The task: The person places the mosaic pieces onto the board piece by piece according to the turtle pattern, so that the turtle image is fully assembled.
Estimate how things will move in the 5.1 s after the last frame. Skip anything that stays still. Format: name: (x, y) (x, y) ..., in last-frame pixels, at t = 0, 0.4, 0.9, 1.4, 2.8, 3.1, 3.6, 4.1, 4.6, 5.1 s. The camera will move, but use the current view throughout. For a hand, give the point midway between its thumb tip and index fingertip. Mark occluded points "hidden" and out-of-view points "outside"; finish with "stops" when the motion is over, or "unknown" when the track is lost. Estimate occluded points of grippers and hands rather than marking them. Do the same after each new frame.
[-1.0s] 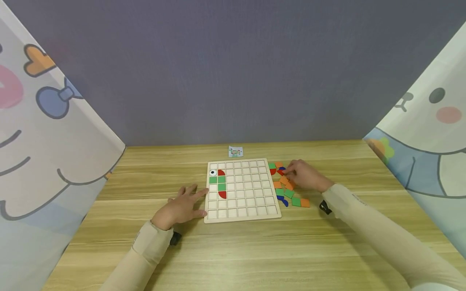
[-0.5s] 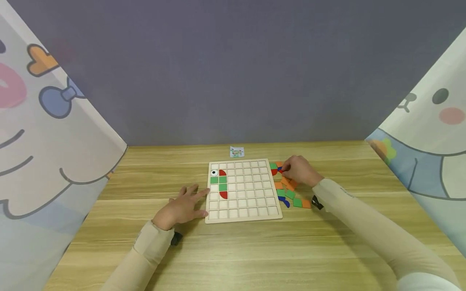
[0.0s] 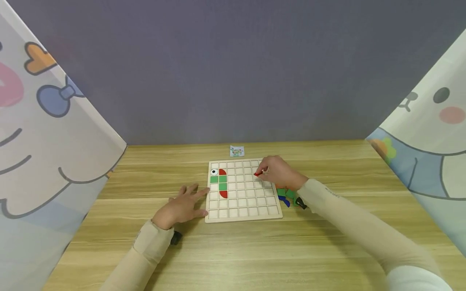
red quarter-circle tile: (258, 174) (236, 179) (231, 180) stops
orange square tile: (280, 163) (280, 163) (280, 163) (280, 163) (285, 164) (287, 163) (287, 162) (282, 163) (242, 181) (231, 185)
right hand: (257, 180) (235, 183) (230, 184) (234, 182) (287, 166) (290, 167) (289, 166) (282, 166) (242, 188) (230, 192)

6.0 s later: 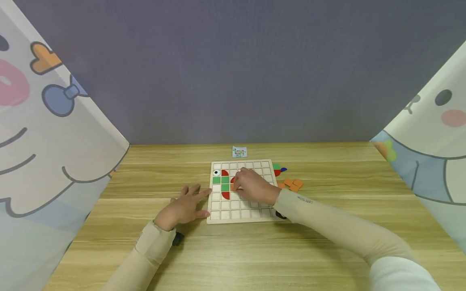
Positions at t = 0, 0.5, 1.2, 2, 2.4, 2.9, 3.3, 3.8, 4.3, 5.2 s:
orange square tile: (298, 183) (297, 183) (297, 184) (299, 185) (284, 182) (241, 193) (235, 194) stops
right hand: (234, 195) (268, 183) (298, 192) (304, 189) (286, 186) (243, 198) (236, 202) (236, 203) (267, 179) (282, 167)

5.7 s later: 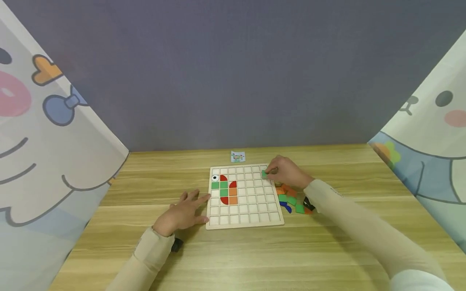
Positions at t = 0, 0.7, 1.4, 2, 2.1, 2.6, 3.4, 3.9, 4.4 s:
green square tile: (265, 174) (240, 183) stops
orange square tile: (286, 188) (286, 188) (286, 188) (286, 188) (286, 188) (288, 184) (266, 180) (242, 191) (241, 191)
small blue tile: (282, 174) (282, 174) (282, 174) (284, 178) (288, 178) hidden hidden (292, 177) (292, 177)
right hand: (267, 177) (241, 189) (248, 185) (286, 188) (289, 188) (293, 187) (268, 187) (242, 197) (244, 196)

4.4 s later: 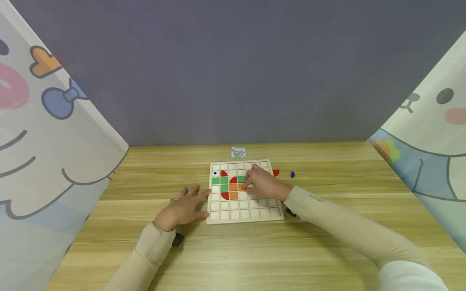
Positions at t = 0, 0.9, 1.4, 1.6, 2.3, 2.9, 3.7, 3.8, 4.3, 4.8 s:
green square tile: hidden (283, 194) (282, 184) (281, 183) (258, 192) (243, 195) stops
right hand: (245, 192) (288, 199) (286, 192) (285, 189) (259, 198) (245, 201) (249, 197) (256, 191) (283, 180) (281, 182)

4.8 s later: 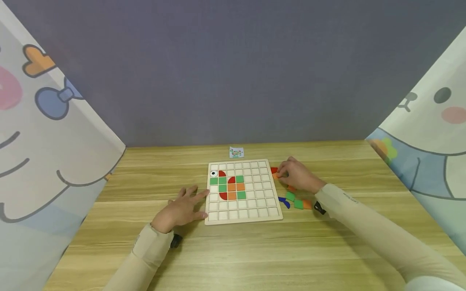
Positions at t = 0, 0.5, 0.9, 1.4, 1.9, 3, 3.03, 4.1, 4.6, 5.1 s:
orange square tile: (276, 175) (275, 175) (254, 178) (247, 178) stops
green square tile: (291, 196) (291, 196) (291, 196) hidden hidden (288, 194) (288, 193) (277, 184) (258, 185) (251, 187)
right hand: (279, 182) (278, 181) (257, 183) (248, 184) (249, 184) (290, 195) (289, 194) (279, 191) (260, 191) (252, 193)

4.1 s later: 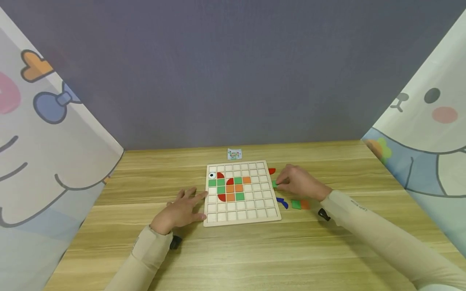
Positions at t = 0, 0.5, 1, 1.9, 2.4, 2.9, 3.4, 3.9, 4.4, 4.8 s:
green square tile: (275, 184) (256, 186) (249, 187) stops
orange square tile: (290, 186) (290, 186) (290, 186) (290, 186) (290, 186) (292, 185) (292, 184) (266, 194) (249, 195) (248, 195)
right hand: (277, 191) (258, 191) (250, 193) (252, 194) (281, 193) (295, 192) (295, 191) (268, 201) (251, 202) (249, 203)

